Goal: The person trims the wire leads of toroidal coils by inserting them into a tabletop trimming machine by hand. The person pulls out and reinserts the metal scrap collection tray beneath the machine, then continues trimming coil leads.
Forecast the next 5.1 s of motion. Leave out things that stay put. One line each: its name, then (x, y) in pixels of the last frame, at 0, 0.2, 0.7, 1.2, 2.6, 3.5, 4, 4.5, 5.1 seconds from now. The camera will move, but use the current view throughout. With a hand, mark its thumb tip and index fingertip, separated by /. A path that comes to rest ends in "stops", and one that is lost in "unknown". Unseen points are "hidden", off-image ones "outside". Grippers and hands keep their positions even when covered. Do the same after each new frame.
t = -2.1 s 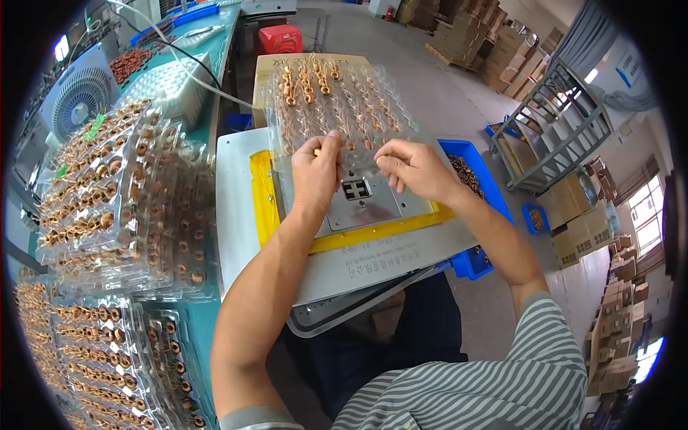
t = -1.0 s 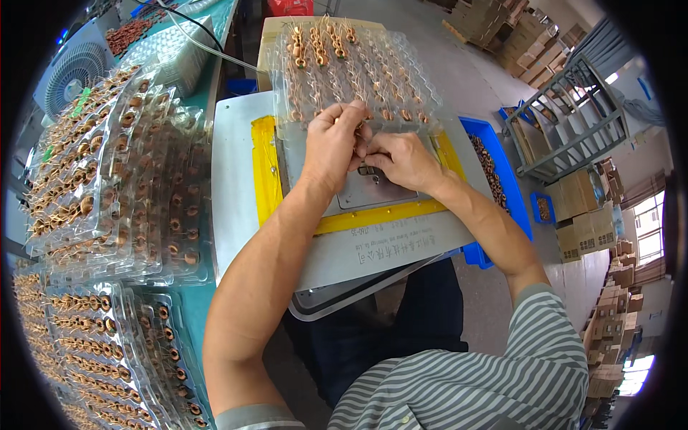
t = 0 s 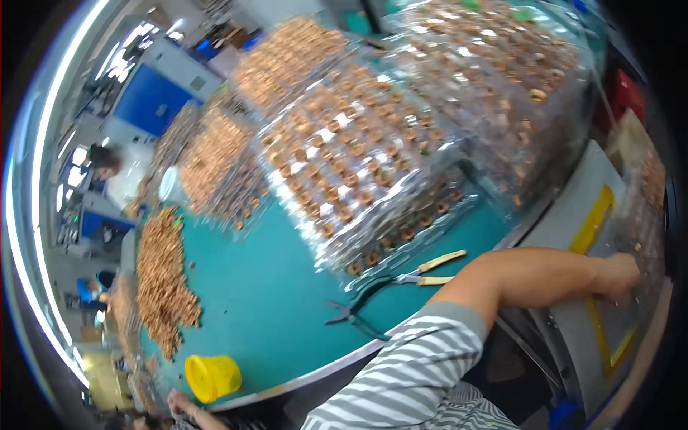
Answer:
handful of copper coils: hidden hidden (627, 233) (625, 236) (626, 249) (622, 252) (623, 254) (625, 258) (627, 262)
copper toroidal coil: hidden hidden (636, 283) (622, 281) (618, 280) (605, 275) (604, 275) hidden hidden
copper toroidal coil: hidden hidden hidden hidden hidden hidden hidden (653, 192) (658, 251)
left hand: (622, 294)/(624, 289) (631, 243)/(631, 253) (639, 215)/(637, 225) (640, 219)/(637, 228) (644, 235)/(640, 247) (641, 238)/(641, 248) (638, 253)/(627, 261) (604, 287)/(599, 283) (639, 250)/(637, 256)
right hand: (661, 188)/(658, 183) (654, 192)/(652, 189) (643, 282)/(635, 286) (628, 276)/(620, 280) (621, 274)/(621, 280) (606, 275)/(609, 277) (609, 281)/(612, 282) (654, 191)/(656, 194) (663, 245)/(663, 238)

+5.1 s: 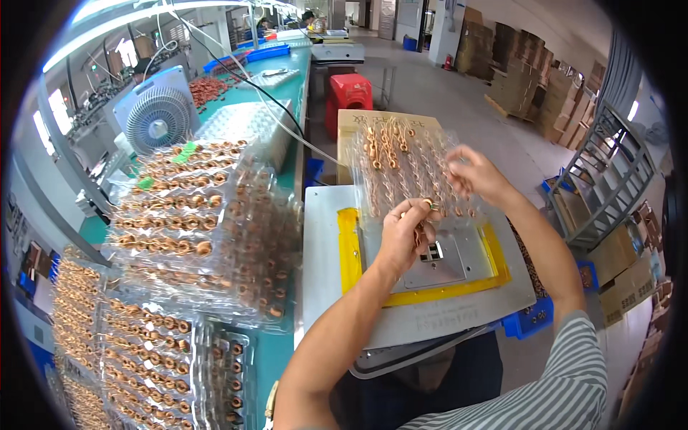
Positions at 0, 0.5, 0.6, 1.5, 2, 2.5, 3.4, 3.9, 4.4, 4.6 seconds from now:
handful of copper coils: (423, 224) (405, 215) (406, 217) (411, 218) (412, 219) (410, 218) (427, 248) (424, 243) (415, 233) (407, 217)
copper toroidal coil: (449, 172) (444, 227) (439, 229) (434, 233) (430, 239) (421, 247) hidden hidden hidden hidden
copper toroidal coil: hidden hidden hidden hidden hidden hidden hidden hidden (454, 162) (456, 207)
left hand: (425, 203)/(429, 207) (407, 190)/(411, 193) (410, 193)/(414, 195) (416, 194)/(420, 197) (418, 197)/(422, 199) (414, 195)/(420, 199) (425, 249)/(420, 247) (427, 243)/(422, 245) (425, 221)/(425, 228) (411, 194)/(417, 198)
right hand: (448, 163)/(445, 158) (446, 219)/(442, 230) (441, 223)/(437, 234) (432, 230)/(432, 236) (428, 239)/(430, 242) (423, 246)/(429, 242) (424, 149)/(425, 148) (408, 123)/(414, 125) (456, 160)/(453, 161) (463, 201)/(459, 200)

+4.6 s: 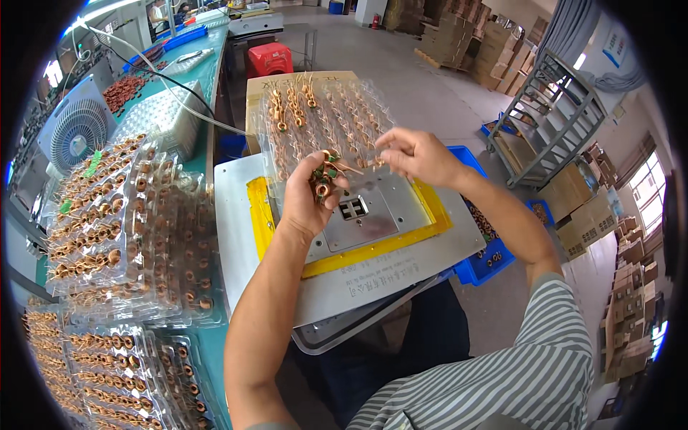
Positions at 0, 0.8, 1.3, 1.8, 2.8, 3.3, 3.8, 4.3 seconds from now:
handful of copper coils: (324, 180) (323, 178) (326, 179) (329, 179) (332, 183) (325, 179) (320, 186) (338, 194)
copper toroidal coil: (378, 160) (367, 193) (359, 187) (354, 188) (348, 208) (349, 204) (417, 175) hidden
left hand: (323, 155)/(332, 158) (319, 150)/(326, 156) (325, 152)/(331, 154) (326, 151)/(332, 154) (331, 157)/(339, 159) (322, 153)/(328, 160) (323, 162)/(330, 167) (353, 182)/(355, 184)
right hand: (384, 153)/(382, 153) (365, 189)/(368, 192) (361, 190)/(360, 184) (355, 193)/(356, 188) (346, 207)/(355, 202) (350, 201)/(357, 196) (437, 168)/(420, 172) (358, 187)/(351, 170)

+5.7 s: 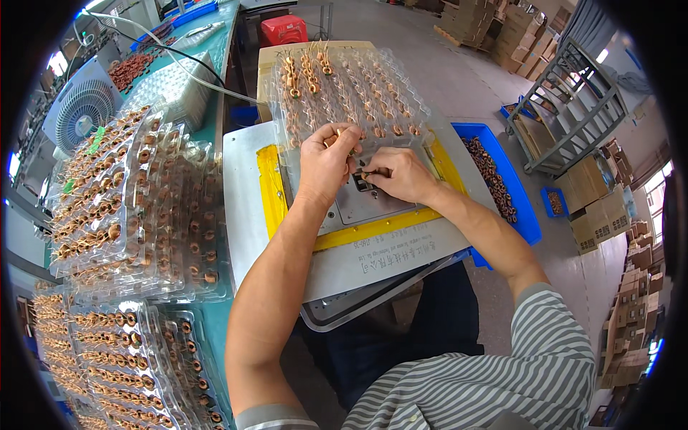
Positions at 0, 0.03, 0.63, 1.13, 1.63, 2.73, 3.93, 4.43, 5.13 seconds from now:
handful of copper coils: (346, 148) (345, 150) (349, 153) (366, 167) (328, 180) (349, 363) hidden hidden hidden
left hand: (356, 129)/(357, 132) (356, 129)/(357, 132) (359, 130)/(360, 133) (375, 169)/(369, 169) (339, 172)/(336, 172) (334, 337)/(352, 343) (491, 297)/(490, 288) (418, 312)/(407, 301) (346, 344)/(354, 341)
right hand: (371, 177)/(369, 169) (371, 178)/(369, 170) (373, 180)/(371, 172) (420, 179)/(417, 174) (386, 320)/(381, 318) (360, 339)/(348, 330) (480, 287)/(475, 285) (467, 282)/(457, 272) (434, 297)/(431, 291)

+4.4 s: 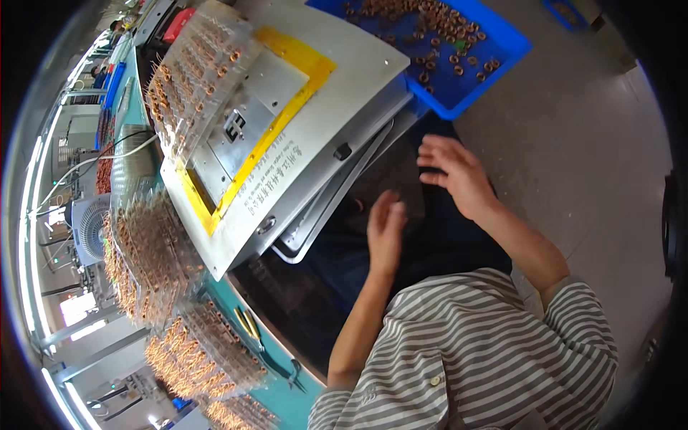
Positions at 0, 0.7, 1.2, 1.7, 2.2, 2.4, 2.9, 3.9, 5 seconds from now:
metal scrap tray: (333, 193) (348, 207) (332, 205) (309, 221) stops
copper toroidal coil: hidden hidden hidden hidden hidden hidden hidden (179, 57) (244, 102)
left hand: (397, 204)/(391, 193) (343, 262)/(355, 255) (327, 244)/(337, 237) (327, 229)/(344, 223) (396, 208)/(390, 210) (386, 212)/(380, 214) (378, 204)/(372, 206) (179, 117)/(169, 119) (182, 128)/(172, 125)
right hand: (438, 149)/(427, 139) (415, 178)/(413, 172) (398, 158)/(395, 153) (396, 150)/(394, 150) (428, 181)/(427, 180) (428, 198)/(427, 189) (403, 231)/(401, 224) (173, 59)/(181, 52) (248, 98)/(244, 92)

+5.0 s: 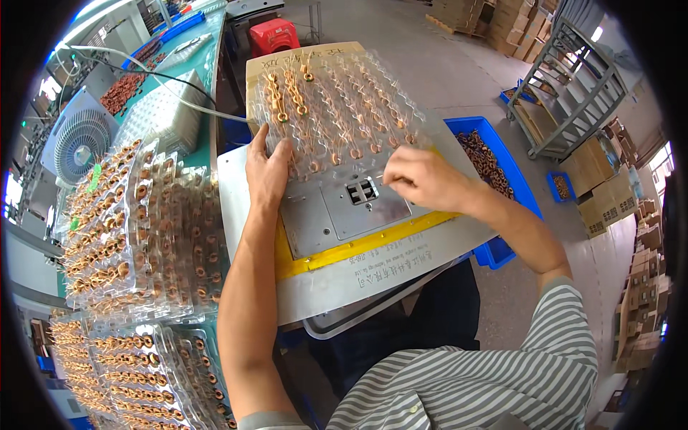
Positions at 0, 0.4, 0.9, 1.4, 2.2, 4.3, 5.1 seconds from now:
copper toroidal coil: (387, 181) (376, 176) (380, 176) (376, 177) (372, 175) hidden hidden
left hand: (284, 142)/(264, 127) (292, 138)/(268, 117) (316, 162)/(281, 119) (314, 159)/(282, 121) (312, 158)/(284, 119) (403, 160)/(404, 154) (364, 168)/(366, 179)
right hand: (394, 181)/(392, 173) (381, 181)/(383, 177) (383, 178)/(380, 173) (381, 178)/(379, 175) (370, 177)/(369, 171) (371, 66)/(369, 64) (376, 180)/(377, 177)

